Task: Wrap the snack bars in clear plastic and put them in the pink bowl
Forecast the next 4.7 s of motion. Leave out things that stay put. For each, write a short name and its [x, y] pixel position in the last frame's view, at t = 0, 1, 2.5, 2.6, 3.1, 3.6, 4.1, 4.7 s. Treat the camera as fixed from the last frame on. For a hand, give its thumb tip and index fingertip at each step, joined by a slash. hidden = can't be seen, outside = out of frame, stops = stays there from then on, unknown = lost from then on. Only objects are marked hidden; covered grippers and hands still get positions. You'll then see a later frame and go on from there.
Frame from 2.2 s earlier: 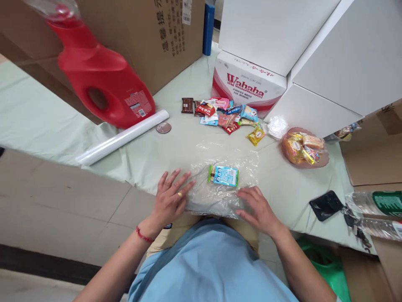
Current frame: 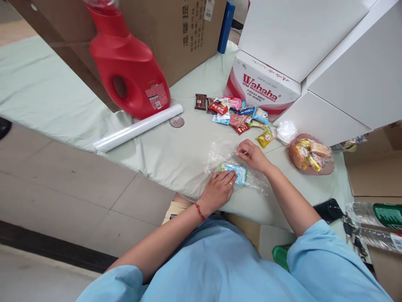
clear plastic sheet: [234, 169] [240, 176] [242, 177] [238, 178] [235, 177] [243, 176] [244, 181] [227, 173]
left hand: [232, 185]/[239, 177] [227, 186]/[234, 178] [219, 172]/[221, 176] [213, 177]/[214, 181] [210, 172]/[209, 166] [236, 180]/[239, 179] [231, 191]/[240, 178] [223, 202]/[229, 200]
right hand: [236, 154]/[237, 155] [245, 167]/[250, 147] [237, 187]/[233, 188] [236, 189]/[233, 183] [232, 186]/[225, 176] [237, 190]/[231, 186] [256, 181]/[255, 182] [217, 175]/[226, 172]

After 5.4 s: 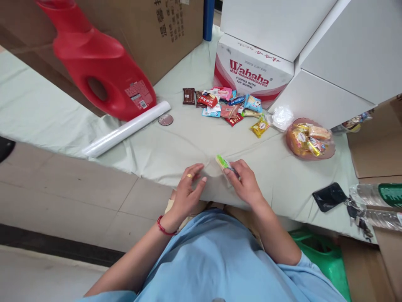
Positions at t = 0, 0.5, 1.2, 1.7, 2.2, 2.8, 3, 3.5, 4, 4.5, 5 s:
green and blue snack packet: [225, 165] [249, 176] [304, 128] [303, 130] stops
clear plastic sheet: [225, 165] [249, 176] [304, 128] [303, 130] stops
clear plastic sheet: hidden hidden hidden [281, 116] [263, 139] [236, 175] [234, 177] [223, 173] [224, 178] [227, 179] [229, 184]
small folded clear plastic piece: hidden hidden hidden hidden hidden [273, 138] [273, 138] [273, 137] [272, 115] stops
left hand: [206, 178]/[206, 167] [236, 186]/[235, 178] [208, 178]/[214, 177] [208, 181]/[214, 179] [207, 178]/[213, 178] [232, 178]/[228, 182] [226, 176]/[221, 183] [216, 175]/[210, 182] [216, 175]/[211, 179] [220, 178]/[213, 172] [218, 180]/[213, 173]
right hand: [225, 170]/[224, 172] [250, 175]/[246, 165] [304, 126]/[303, 124] [291, 112]/[287, 113] unknown

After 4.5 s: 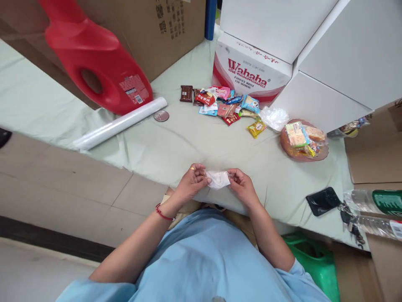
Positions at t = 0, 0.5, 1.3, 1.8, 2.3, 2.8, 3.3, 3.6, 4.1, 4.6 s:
clear plastic sheet: [218, 179] [220, 183] [219, 185] [224, 183] [234, 177] [233, 176] [227, 186] [230, 182] [225, 179] [219, 180]
left hand: [210, 177]/[204, 171] [207, 178]/[204, 171] [216, 181]/[211, 172] [207, 174]/[203, 169] [216, 189]/[212, 185] [211, 199]/[214, 197] [208, 189]/[210, 181] [218, 174]/[222, 175] [201, 195]/[211, 191] [197, 177]/[203, 174]
right hand: [225, 178]/[225, 175] [232, 181]/[230, 180] [226, 183]/[227, 178] [244, 173]/[245, 173] [265, 178]/[266, 178] [262, 178]/[262, 178] [252, 179]/[253, 177] [254, 179]/[254, 178] [259, 182]/[256, 181] [233, 170]/[230, 169]

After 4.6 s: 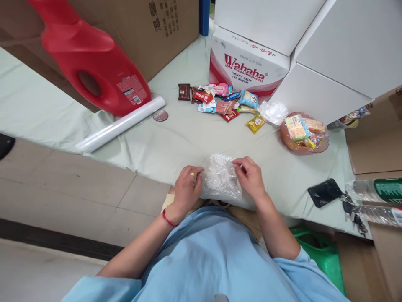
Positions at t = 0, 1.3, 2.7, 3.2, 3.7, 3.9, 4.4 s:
clear plastic sheet: [221, 176] [226, 178] [240, 181] [240, 182] [215, 176] [219, 174] [240, 173]
left hand: [199, 174]/[205, 171] [206, 172]/[210, 171] [227, 183]/[228, 185] [231, 177]/[230, 181] [186, 162]/[186, 157] [206, 175]/[210, 179] [243, 180]/[234, 167]
right hand: [234, 165]/[231, 165] [246, 168]/[244, 168] [294, 180]/[293, 179] [239, 184]/[239, 179] [241, 175]/[241, 175] [238, 173]/[240, 175] [234, 178]/[233, 180]

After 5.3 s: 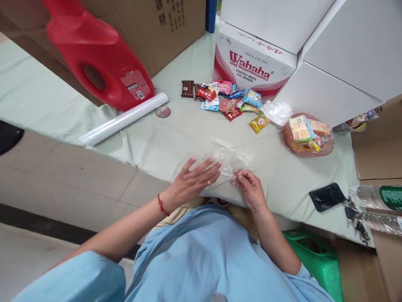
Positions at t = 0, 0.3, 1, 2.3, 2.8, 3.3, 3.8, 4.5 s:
left hand: [205, 177]/[217, 175] [217, 158]/[224, 152] [224, 155]/[230, 149] [187, 163]/[194, 157] [188, 171]/[197, 152] [182, 170]/[194, 152] [200, 154]/[199, 143] [207, 147]/[211, 145]
right hand: [238, 175]/[238, 176] [238, 177]/[238, 179] [238, 176]/[238, 178] [190, 197]/[183, 188] [206, 209]/[198, 206] [185, 187]/[179, 174] [182, 191]/[178, 178] [184, 190]/[176, 181]

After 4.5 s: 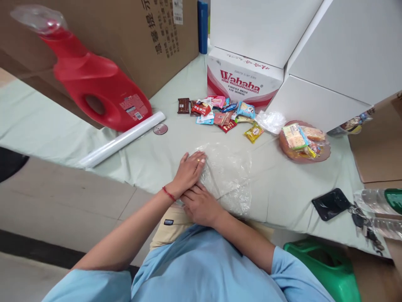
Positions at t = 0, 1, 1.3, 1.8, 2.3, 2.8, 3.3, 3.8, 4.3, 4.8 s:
clear plastic sheet: [224, 178] [218, 179] [218, 179] [218, 179] [218, 179] [217, 176] [215, 167] [215, 164] [215, 165] [207, 167]
light blue snack packet: [246, 110] [243, 110] [214, 172] [223, 173] [214, 173] [217, 173] [217, 173] [217, 173] [218, 172] [215, 171]
left hand: [204, 160]/[209, 158] [203, 167]/[206, 155] [203, 166]/[206, 154] [204, 166]/[205, 154] [202, 165]/[204, 153] [185, 186]/[197, 176] [185, 180]/[188, 182] unknown
right hand: [182, 206]/[174, 197] [249, 117]/[250, 119] [222, 163]/[231, 169] [229, 182]/[222, 165] [221, 182]/[213, 164] [238, 209]/[233, 199] [242, 176]/[241, 178] [246, 153]/[246, 154] [222, 150]/[223, 140] [219, 174]/[213, 173]

